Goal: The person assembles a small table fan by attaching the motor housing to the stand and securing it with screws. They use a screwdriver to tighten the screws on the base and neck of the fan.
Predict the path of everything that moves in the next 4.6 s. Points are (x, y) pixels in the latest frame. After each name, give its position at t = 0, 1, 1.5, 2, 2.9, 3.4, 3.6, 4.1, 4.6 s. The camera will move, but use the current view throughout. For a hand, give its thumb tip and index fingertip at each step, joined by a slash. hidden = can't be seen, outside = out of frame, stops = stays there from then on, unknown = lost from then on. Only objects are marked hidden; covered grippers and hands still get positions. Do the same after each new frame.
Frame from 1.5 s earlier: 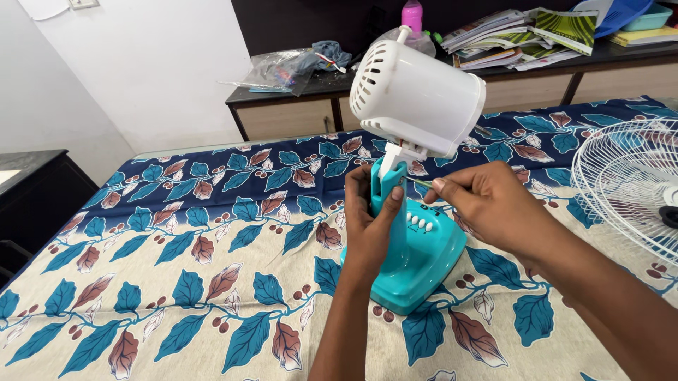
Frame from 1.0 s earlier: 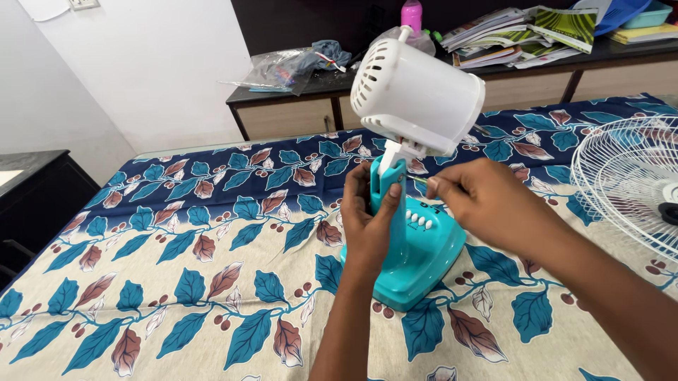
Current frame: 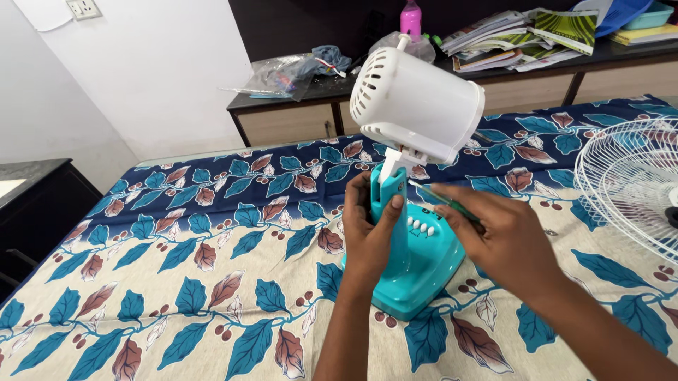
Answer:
green-handled screwdriver: (450, 203) (428, 187) (423, 190) (426, 194) (421, 192) (423, 191) (415, 193) (446, 192) (439, 195)
right hand: (438, 217)/(434, 193) (438, 202)/(423, 180) (455, 209)/(426, 187) (438, 209)/(427, 189) (440, 211)/(426, 188) (441, 207)/(438, 191) (445, 213)/(420, 188) (439, 198)/(430, 190) (450, 218)/(459, 214)

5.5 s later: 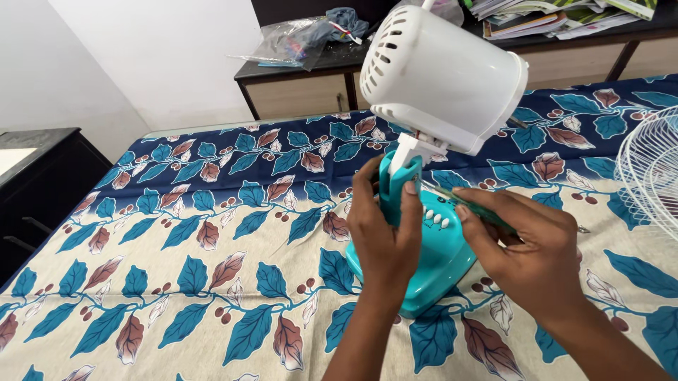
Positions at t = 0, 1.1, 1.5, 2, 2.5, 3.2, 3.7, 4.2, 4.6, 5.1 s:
teal table fan with white motor housing: (409, 167) (414, 170) (413, 168) (412, 168) (413, 168) (404, 164) (417, 179) (435, 196) (432, 199) (415, 206)
green-handled screwdriver: (466, 204) (449, 189) (458, 205) (436, 195) (485, 208) (519, 246) (513, 242) (528, 252) (518, 245) (506, 236)
left hand: (410, 181)/(389, 158) (404, 180)/(390, 156) (401, 180)/(388, 155) (403, 180)/(390, 156) (400, 185)/(384, 157) (423, 178)/(383, 159) (432, 198)/(397, 154) (420, 216)/(429, 157) (416, 202)/(417, 135) (403, 200)/(387, 153)
right hand: (464, 216)/(460, 192) (466, 217)/(455, 183) (456, 218)/(446, 191) (457, 223)/(441, 189) (479, 211)/(464, 194) (513, 246)/(504, 241) (511, 244)/(503, 236) (509, 245)/(507, 262) (508, 247)/(506, 251) (507, 248)/(499, 246)

